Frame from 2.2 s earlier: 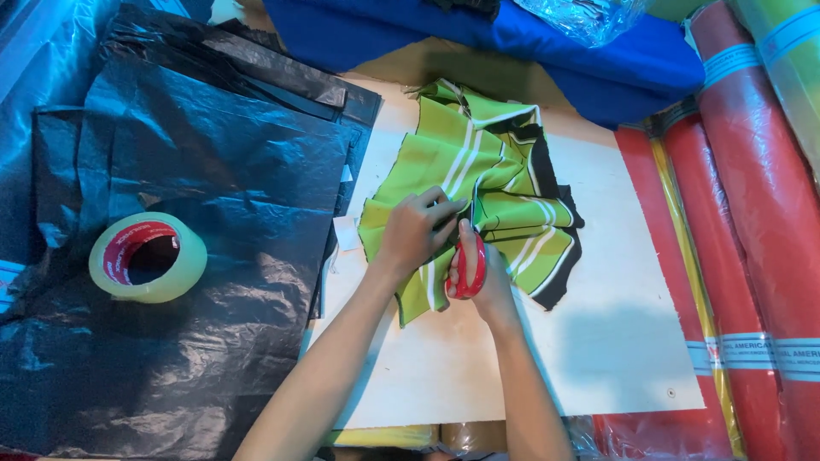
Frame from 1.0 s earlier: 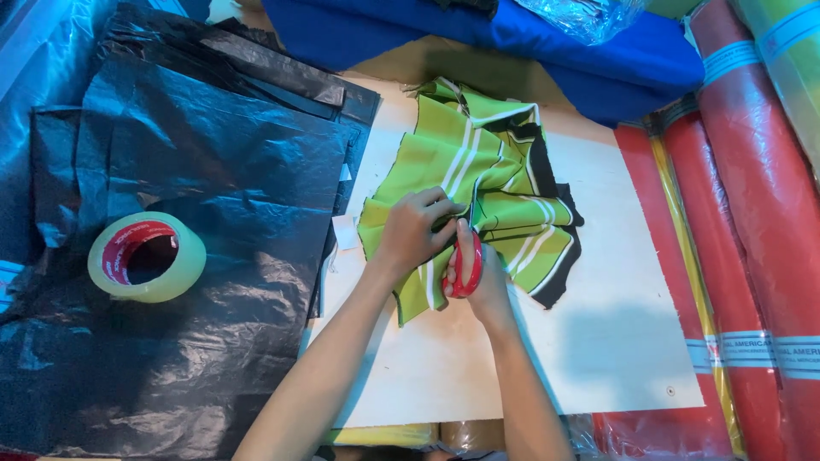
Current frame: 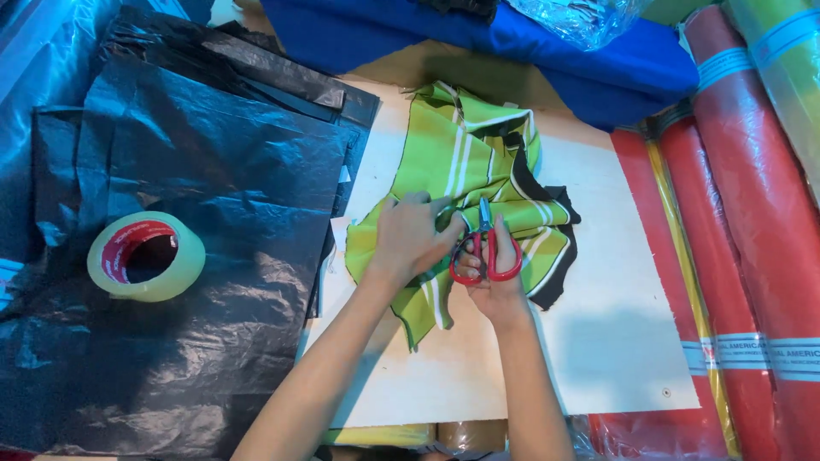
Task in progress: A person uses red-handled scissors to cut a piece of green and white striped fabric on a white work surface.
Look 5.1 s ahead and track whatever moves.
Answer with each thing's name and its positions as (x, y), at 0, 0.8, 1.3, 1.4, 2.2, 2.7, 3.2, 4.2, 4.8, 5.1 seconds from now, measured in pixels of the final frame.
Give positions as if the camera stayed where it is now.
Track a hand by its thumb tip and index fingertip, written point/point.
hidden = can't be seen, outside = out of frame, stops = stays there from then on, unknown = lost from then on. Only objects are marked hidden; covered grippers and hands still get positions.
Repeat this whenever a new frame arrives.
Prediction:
red-handled scissors: (486, 241) (493, 236) (490, 241) (489, 239) (461, 183) (487, 192) (477, 203) (490, 241) (483, 266) (478, 253)
green and white striped fabric: (466, 201) (466, 208) (465, 212) (462, 210) (447, 210) (454, 211) stops
left hand: (459, 217)/(452, 207) (465, 210)/(441, 164) (451, 202)/(436, 164) (443, 192)/(428, 178) (448, 238)/(442, 176) (453, 236)/(442, 171) (456, 234)/(448, 189) (443, 233)/(446, 225) (444, 217)/(443, 210) (451, 223)/(449, 216)
right hand: (503, 217)/(472, 249) (520, 219)/(482, 239) (513, 219)/(474, 248) (512, 216)/(475, 246) (459, 200)/(473, 191) (472, 206)/(496, 192) (466, 215)/(488, 203) (480, 228)/(461, 257) (476, 245)/(463, 290) (467, 218)/(451, 271)

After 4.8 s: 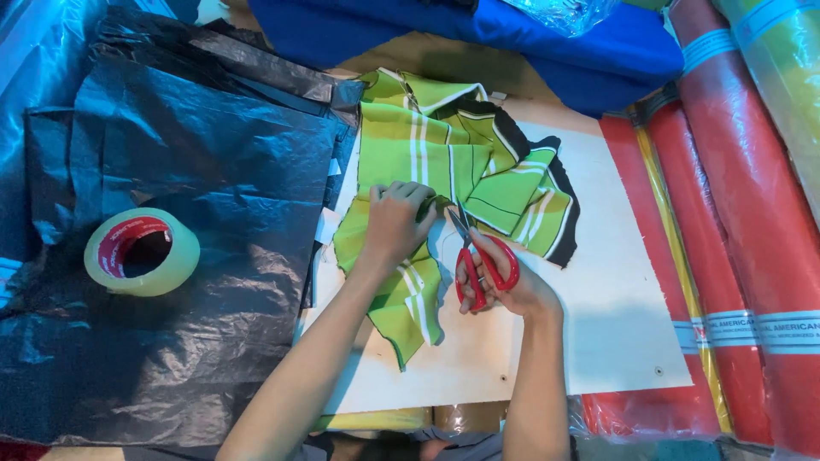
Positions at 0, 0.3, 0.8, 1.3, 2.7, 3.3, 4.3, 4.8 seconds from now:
red-handled scissors: (471, 250) (466, 237) (462, 222) (463, 223) (462, 221) stops
right hand: (464, 229)/(454, 275) (454, 203)/(441, 256) (452, 205)/(442, 251) (449, 210)/(447, 255) (447, 211)/(447, 258) (448, 213)/(451, 256) (449, 203)/(451, 249) (450, 204)/(453, 249)

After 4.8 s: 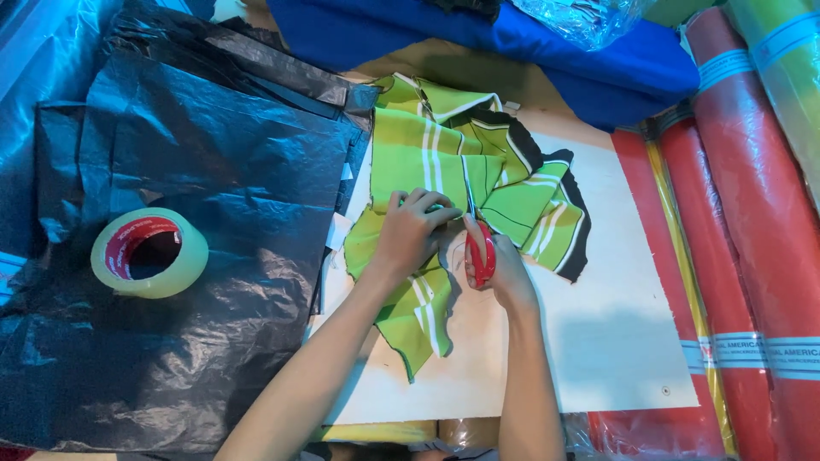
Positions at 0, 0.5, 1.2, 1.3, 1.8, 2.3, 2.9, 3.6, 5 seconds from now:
left hand: (445, 223)/(453, 216) (446, 225)/(453, 216) (451, 227)/(452, 218) (454, 225)/(453, 219) (455, 209)/(454, 189) (453, 199)/(456, 192) (453, 201)/(461, 195) (441, 212)/(442, 208) (441, 210)/(443, 205)
right hand: (464, 215)/(465, 261) (464, 211)/(464, 256) (463, 204)/(463, 254) (463, 207)/(463, 254) (465, 207)/(463, 253) (462, 212)/(463, 248) (472, 201)/(463, 244) (462, 216)/(452, 256) (462, 220)/(449, 262)

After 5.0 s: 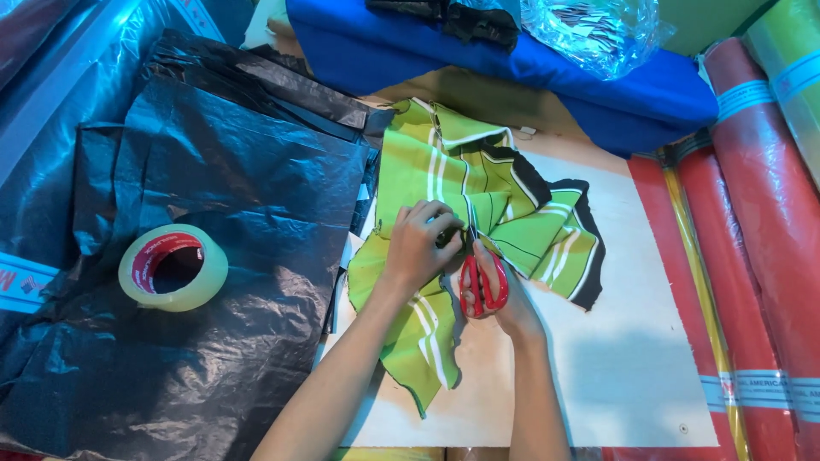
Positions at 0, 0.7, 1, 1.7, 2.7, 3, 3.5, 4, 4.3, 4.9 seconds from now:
right hand: (477, 244)/(463, 284) (469, 242)/(458, 285) (464, 241)/(459, 287) (463, 245)/(460, 290) (461, 235)/(460, 279) (460, 236)/(460, 282) (462, 243)/(465, 285) (464, 233)/(461, 277) stops

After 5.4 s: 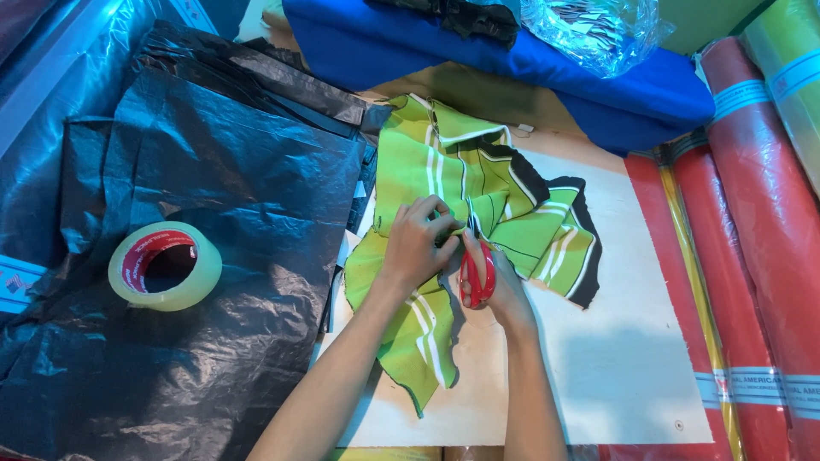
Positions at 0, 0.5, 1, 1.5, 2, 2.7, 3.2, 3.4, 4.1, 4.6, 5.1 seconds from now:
left hand: (455, 237)/(455, 232) (455, 235)/(454, 231) (453, 233)/(454, 229) (446, 227)/(455, 218) (456, 233)/(459, 225) (452, 227)/(461, 211) (451, 233)/(462, 220) (450, 234)/(463, 221) (455, 238)/(462, 225) (456, 236)/(458, 224) (451, 237)/(453, 220)
right hand: (463, 225)/(458, 273) (465, 227)/(458, 276) (467, 230)/(466, 277) (467, 241)/(463, 287) (464, 235)/(462, 279) (467, 246)/(461, 290) (466, 241)/(460, 284) stops

